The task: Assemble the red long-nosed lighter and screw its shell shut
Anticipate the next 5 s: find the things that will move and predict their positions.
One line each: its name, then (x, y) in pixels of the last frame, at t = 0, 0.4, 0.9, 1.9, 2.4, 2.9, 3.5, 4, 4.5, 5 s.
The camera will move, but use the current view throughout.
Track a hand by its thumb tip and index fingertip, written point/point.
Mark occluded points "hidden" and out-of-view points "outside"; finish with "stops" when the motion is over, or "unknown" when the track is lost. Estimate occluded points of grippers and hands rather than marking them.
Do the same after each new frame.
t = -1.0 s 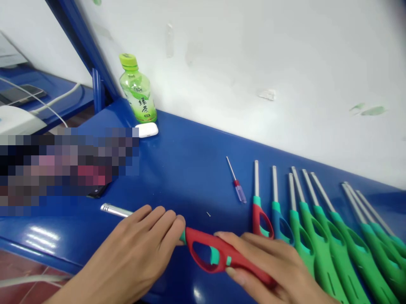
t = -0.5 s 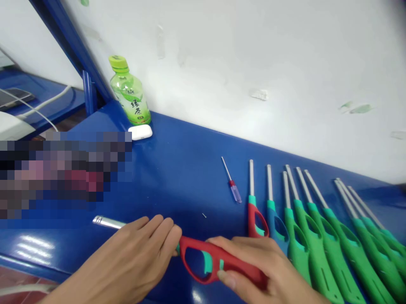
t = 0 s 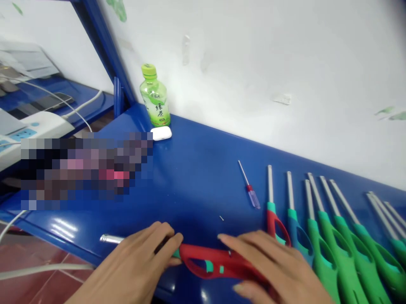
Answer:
red long-nosed lighter: (198, 260) (179, 249) (181, 258) (186, 257) (186, 257) (187, 256) (186, 254) (187, 251) (188, 254) (189, 231)
small purple-handled screwdriver: (249, 187) (249, 187) (251, 186) (248, 195) (240, 199) (240, 199) (246, 196) (233, 202) (238, 195) (241, 194)
left hand: (141, 263)/(180, 243) (137, 256)/(169, 236) (140, 251)/(170, 237) (144, 247)/(180, 235) (145, 246)/(181, 236) (145, 247)/(180, 236) (149, 246)/(179, 237) (167, 250)/(180, 231) (160, 246)/(178, 238) (179, 241)/(182, 223)
right hand: (235, 284)/(218, 244) (263, 201)/(266, 189) (254, 196)/(247, 197) (246, 208)/(241, 207) (239, 220)/(215, 213) (236, 223)/(217, 219) (239, 219)/(242, 230) (243, 216)/(237, 235) (244, 219)/(241, 228) (251, 215)/(250, 227)

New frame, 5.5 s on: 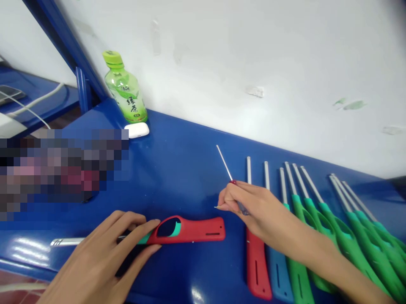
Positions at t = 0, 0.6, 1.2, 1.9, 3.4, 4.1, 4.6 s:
small purple-handled screwdriver: (232, 181) (231, 188) (229, 187) (262, 187) (255, 213) (251, 206) (242, 210)
tiny silver screw: (216, 207) (221, 216) (221, 215) (221, 214) (221, 214) (221, 214) hidden
left hand: (153, 246)/(158, 223) (152, 237)/(168, 214) (140, 242)/(170, 225) (139, 242)/(169, 225) (150, 234)/(191, 218) stops
right hand: (239, 204)/(235, 214) (258, 221)/(241, 224) (231, 211)/(233, 220) (246, 192)/(237, 195) (240, 210)/(248, 223) (232, 211)/(241, 216) (264, 215)/(227, 200)

